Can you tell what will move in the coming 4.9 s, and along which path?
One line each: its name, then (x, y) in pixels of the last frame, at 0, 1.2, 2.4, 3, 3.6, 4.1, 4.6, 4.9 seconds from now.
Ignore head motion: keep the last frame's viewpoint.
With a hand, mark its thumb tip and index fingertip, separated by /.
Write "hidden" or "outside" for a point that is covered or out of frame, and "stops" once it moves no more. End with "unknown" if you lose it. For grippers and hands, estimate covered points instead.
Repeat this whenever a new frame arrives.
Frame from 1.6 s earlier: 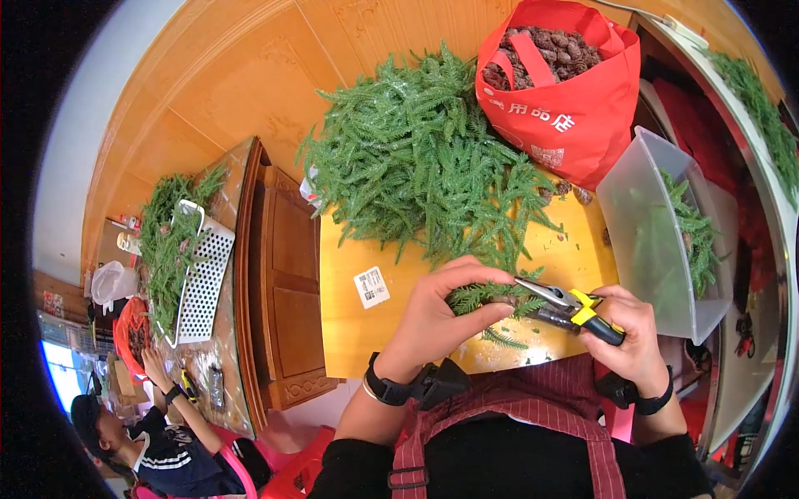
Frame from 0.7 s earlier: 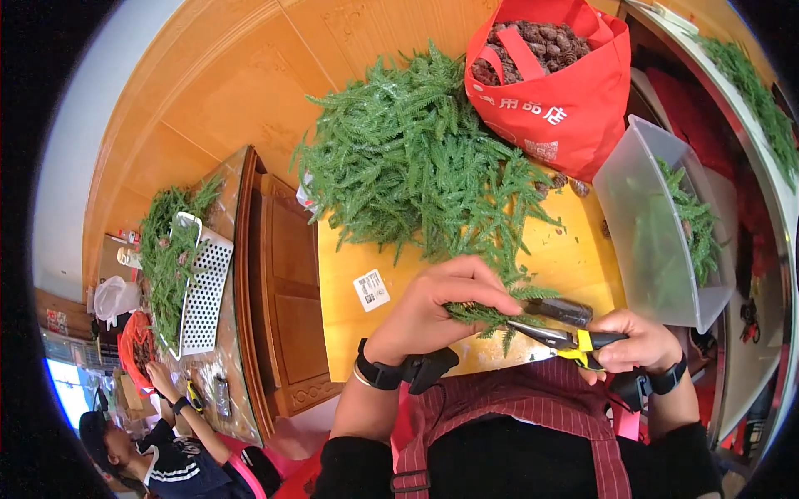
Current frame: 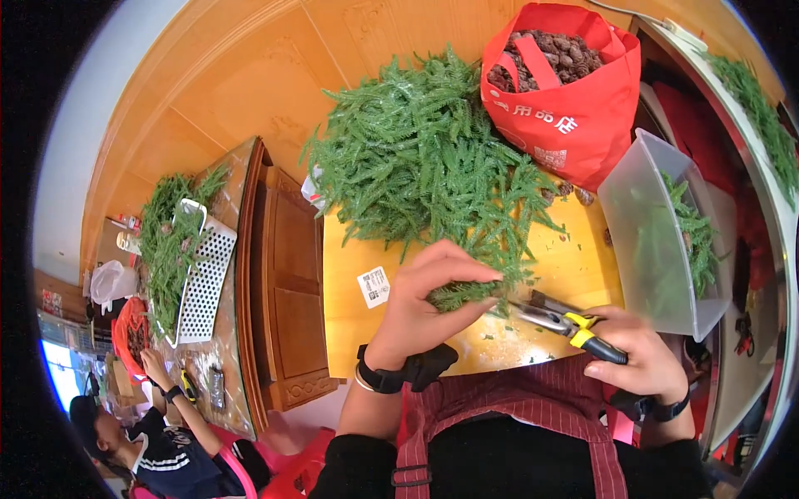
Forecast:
yellow and black needle-nose pliers: (571, 326) (568, 307) (566, 311) (571, 307) (568, 304) (570, 304) (570, 293) (565, 293)
green fir sprig with pine cone: (474, 296) (482, 301) (489, 306) (493, 305) (491, 302) (488, 299) (493, 290) (491, 289)
left hand: (489, 305)/(497, 282) (503, 311)/(502, 291) (511, 306)/(506, 295) (499, 302)/(506, 288) (514, 301)/(509, 282) (516, 296)/(507, 284) stops
right hand: (588, 378)/(579, 357) (572, 335)/(584, 319) (563, 341)/(583, 323) (570, 330)/(587, 310) (563, 335)/(581, 320) (564, 330)/(586, 319) (566, 332)/(576, 308) (562, 332)/(570, 308)

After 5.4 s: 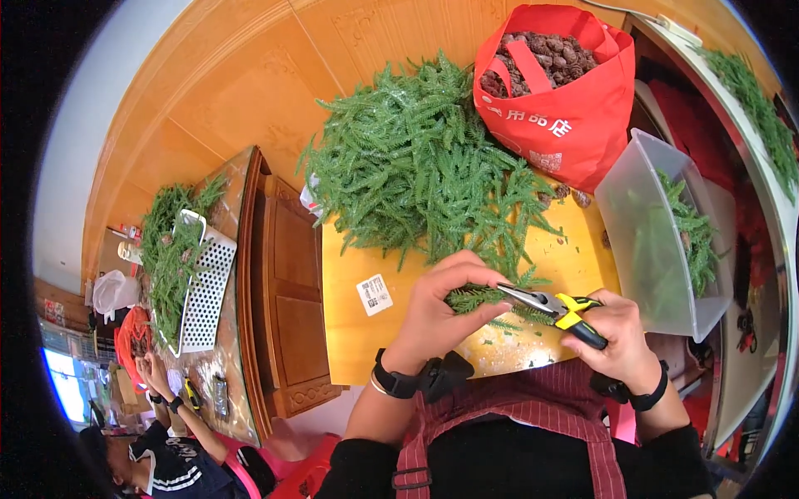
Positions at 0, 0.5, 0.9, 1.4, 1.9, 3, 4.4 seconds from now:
yellow and black needle-nose pliers: (561, 309) (582, 262) (563, 250) stops
green fir sprig with pine cone: (484, 301) (504, 294) (519, 293) (697, 220) (705, 229) hidden hidden
green fir sprig: hidden hidden hidden hidden hidden (525, 210) (517, 254)
left hand: (504, 305)/(501, 282) (495, 271)/(502, 256) (514, 273)/(520, 259) (519, 277)/(525, 251) (411, 259)/(430, 252) (417, 266)/(427, 258) (511, 285)/(497, 254)
right hand: (564, 346)/(572, 329) (586, 301)/(599, 298) (563, 314)/(576, 278) (709, 253)/(676, 211) (561, 281)/(541, 294) (560, 190)/(555, 188) (539, 259)/(539, 236)

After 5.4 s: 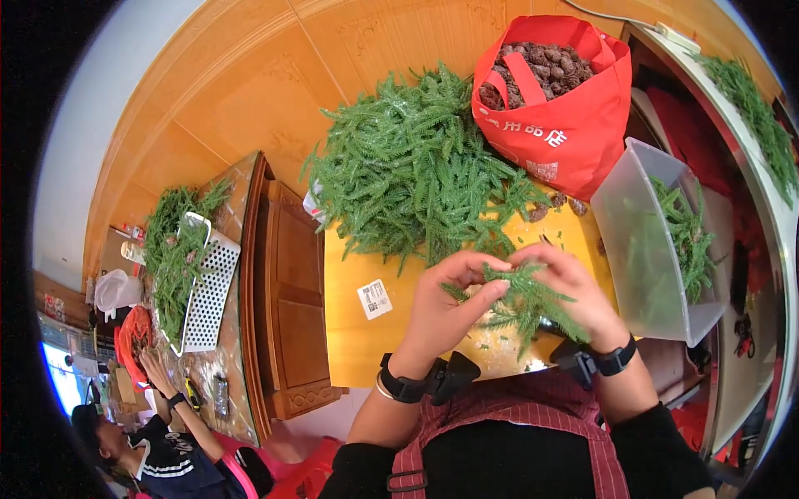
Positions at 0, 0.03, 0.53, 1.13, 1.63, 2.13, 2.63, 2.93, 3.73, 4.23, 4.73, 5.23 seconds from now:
green fir sprig: (522, 292) (522, 292) (519, 284) (515, 286) (515, 282) (517, 282) (515, 284) (514, 279) (546, 336) (515, 293) (504, 267) (515, 283)
left hand: (504, 290)/(508, 268) (502, 288)/(505, 267) (502, 284)/(493, 267) (500, 288)/(498, 265) (526, 323)/(497, 241) (518, 312)/(501, 260) (514, 316)/(488, 254) (524, 313)/(477, 226) (520, 313)/(529, 295) (503, 286)/(498, 261) (504, 276)/(501, 257) (528, 319)/(502, 253)
right hand: (532, 272)/(516, 265) (547, 258)/(529, 255) (536, 289)/(541, 263) (533, 291)/(534, 264) (535, 285)/(537, 267) (531, 287)/(539, 262) (531, 290)/(544, 253) (533, 289)/(545, 253) (525, 304)/(514, 273) (541, 295)/(542, 273) (538, 294)/(538, 256) (533, 283)/(534, 253)

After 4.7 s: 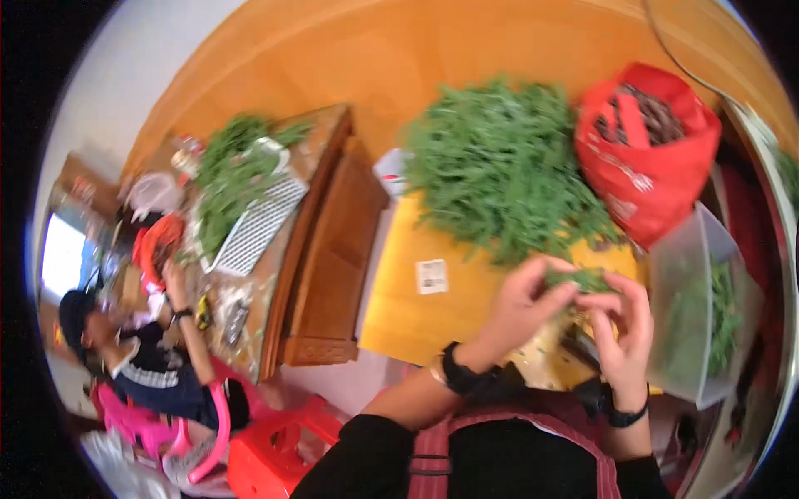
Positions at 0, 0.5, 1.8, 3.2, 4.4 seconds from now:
green fir sprig: (577, 282) (582, 299) (583, 298) (573, 300) (569, 308)
left hand: (574, 290)/(575, 272) (582, 336)/(578, 268) (565, 289)/(564, 281) (567, 278)/(566, 287) (570, 303)/(575, 295)
right hand: (599, 315)/(609, 281) (597, 304)/(606, 277) (600, 301)/(605, 283) (597, 309)/(592, 293) (585, 309)/(592, 304)

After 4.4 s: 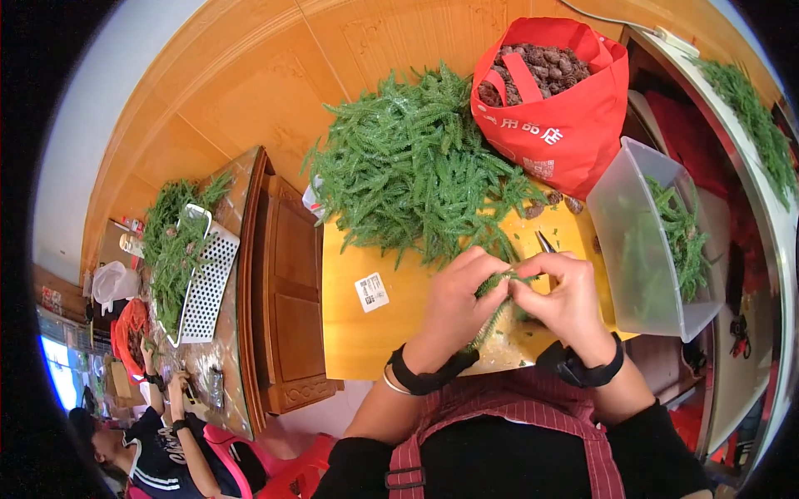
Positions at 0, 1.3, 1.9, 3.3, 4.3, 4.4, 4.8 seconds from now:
green fir sprig: (502, 287) (491, 273) (511, 284) (505, 283) (508, 286) (505, 279) (509, 285)
left hand: (502, 282)/(503, 273) (475, 261)/(475, 252) (496, 277)/(496, 266) (488, 287)/(485, 271) (499, 281)/(496, 272) (494, 277)/(493, 267) (497, 285)/(496, 277)
right hand: (521, 282)/(527, 276) (517, 279)/(520, 261) (519, 273)/(511, 254) (519, 280)/(508, 265) (516, 255)/(510, 256) (520, 254)/(513, 250) (521, 260)/(515, 252)

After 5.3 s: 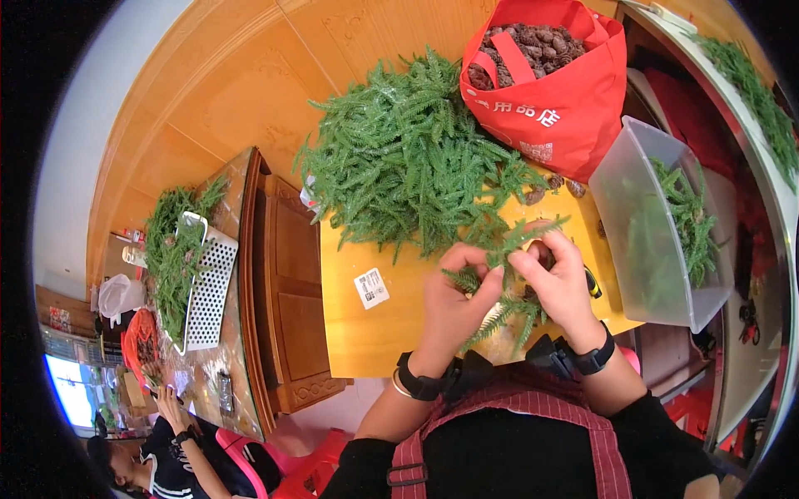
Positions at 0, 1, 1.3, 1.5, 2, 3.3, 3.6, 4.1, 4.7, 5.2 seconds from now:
green fir sprig: (502, 264) (507, 267) (510, 270) (518, 275) (526, 276) (503, 275) (505, 275) (503, 269) stops
left hand: (497, 268)/(488, 270) (507, 279)/(497, 274) (496, 262)/(507, 256) (503, 269)/(523, 263) (512, 276)/(522, 271) (487, 275)/(480, 265) (492, 275)/(486, 267) (479, 259)/(466, 270) (479, 255)/(466, 271) (489, 255)/(473, 265)
right hand: (520, 256)/(522, 252) (516, 254)/(515, 252) (512, 266)/(507, 246) (519, 267)/(513, 251) (526, 276)/(528, 271) (523, 277)/(519, 266) (519, 276)/(521, 269) (514, 287)/(523, 256) (519, 281)/(521, 259) (524, 272)/(523, 255)

